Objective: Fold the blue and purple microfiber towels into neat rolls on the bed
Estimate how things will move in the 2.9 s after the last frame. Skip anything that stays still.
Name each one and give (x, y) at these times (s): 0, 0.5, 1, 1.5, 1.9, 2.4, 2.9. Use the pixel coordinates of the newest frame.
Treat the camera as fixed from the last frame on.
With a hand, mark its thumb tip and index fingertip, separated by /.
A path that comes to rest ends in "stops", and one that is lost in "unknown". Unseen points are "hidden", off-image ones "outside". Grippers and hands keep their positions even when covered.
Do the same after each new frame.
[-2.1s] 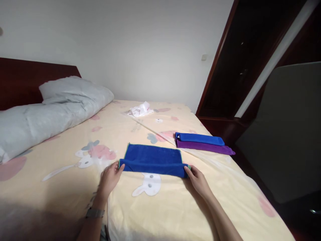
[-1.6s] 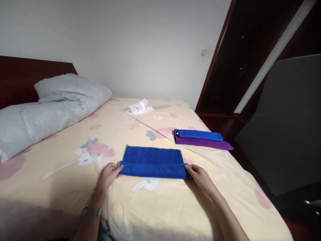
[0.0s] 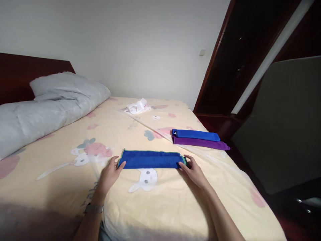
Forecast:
blue towel with green trim: (152, 160) (152, 168) (153, 163) (151, 156) (163, 148) (198, 137) (196, 134)
purple towel: (201, 143) (201, 143) (201, 143) (201, 143) (201, 143) (201, 143) (194, 140)
left hand: (124, 162)/(119, 157) (122, 164)/(122, 163) (124, 161)/(123, 162) (130, 152)/(122, 156) (135, 144)/(128, 141) (180, 134)/(176, 133) (163, 128)/(161, 127)
right hand: (181, 162)/(183, 156) (187, 175)/(186, 173) (185, 168)/(183, 166) (182, 155)/(184, 160) (200, 148)/(204, 146) (224, 136)/(227, 133) (194, 143)/(187, 128)

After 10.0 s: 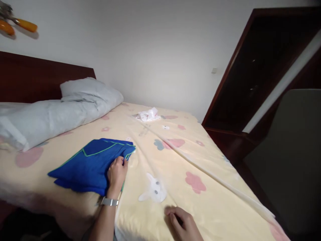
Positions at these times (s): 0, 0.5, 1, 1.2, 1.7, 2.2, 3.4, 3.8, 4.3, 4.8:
blue towel with green trim: (94, 166) (121, 186) (166, 221) (169, 220) (178, 232) outside (180, 159) (179, 172) (179, 166) (180, 166)
left hand: (125, 160)/(124, 162) (167, 199)/(165, 198) (154, 196)/(156, 180) (160, 207)/(163, 187) (148, 193)/(153, 192) (145, 172)/(139, 171) (146, 177)/(145, 177) (140, 192)/(137, 194) (146, 179)/(142, 178) (146, 178)/(142, 183)

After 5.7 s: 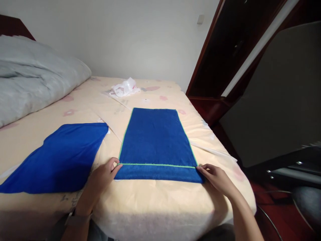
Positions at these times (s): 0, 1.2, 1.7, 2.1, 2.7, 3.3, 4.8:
left hand: (120, 165)/(119, 164) (121, 175)/(127, 166) (122, 156)/(120, 160) (117, 155)/(116, 159) (119, 159)/(117, 159) (138, 178)/(140, 161) (118, 160)/(118, 159)
right hand: (197, 167)/(199, 172) (196, 175)/(187, 166) (196, 155)/(194, 160) (200, 154)/(197, 157) (199, 161)/(199, 160) (175, 176)/(174, 159) (196, 160)/(195, 161)

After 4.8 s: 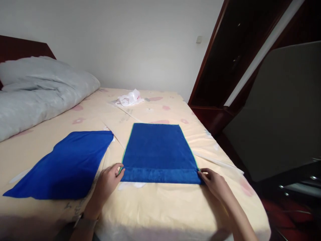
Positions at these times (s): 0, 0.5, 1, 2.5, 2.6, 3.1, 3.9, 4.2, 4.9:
left hand: (122, 168)/(122, 167) (129, 182)/(135, 167) (121, 171)/(125, 167) (122, 175)/(130, 167) (121, 172)/(127, 166) (127, 160)/(125, 163) (121, 168)/(125, 162) (121, 171)/(128, 162) (125, 157)/(122, 162)
right hand: (200, 171)/(199, 173) (197, 184)/(188, 170) (198, 166)/(196, 170) (198, 180)/(189, 169) (197, 174)/(191, 167) (194, 159)/(193, 160) (197, 170)/(193, 163) (195, 171)/(190, 162) (192, 157)/(190, 158)

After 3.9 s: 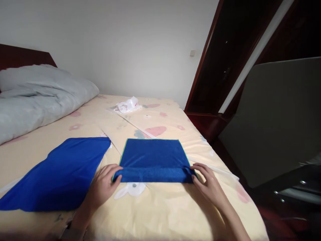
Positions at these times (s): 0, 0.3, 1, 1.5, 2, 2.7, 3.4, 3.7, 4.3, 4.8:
blue towel with green trim: (154, 160) (155, 160) (154, 154) (154, 165) (155, 165) (156, 170) (155, 167) (155, 162) (155, 167) (155, 164)
left hand: (118, 175)/(122, 169) (118, 178)/(125, 169) (122, 164)/(119, 169) (116, 170)/(116, 171) (119, 169)/(118, 168) (119, 174)/(117, 171) (116, 177)/(119, 173) (121, 164)/(119, 164) (117, 170)/(117, 165) (120, 167)/(121, 165)
right hand: (194, 176)/(190, 168) (192, 177)/(187, 168) (188, 163)/(187, 164) (192, 174)/(194, 178) (191, 170)/(192, 171) (194, 176)/(195, 176) (196, 175)/(192, 175) (193, 163)/(191, 165) (195, 174)/(193, 171) (193, 166)/(191, 167)

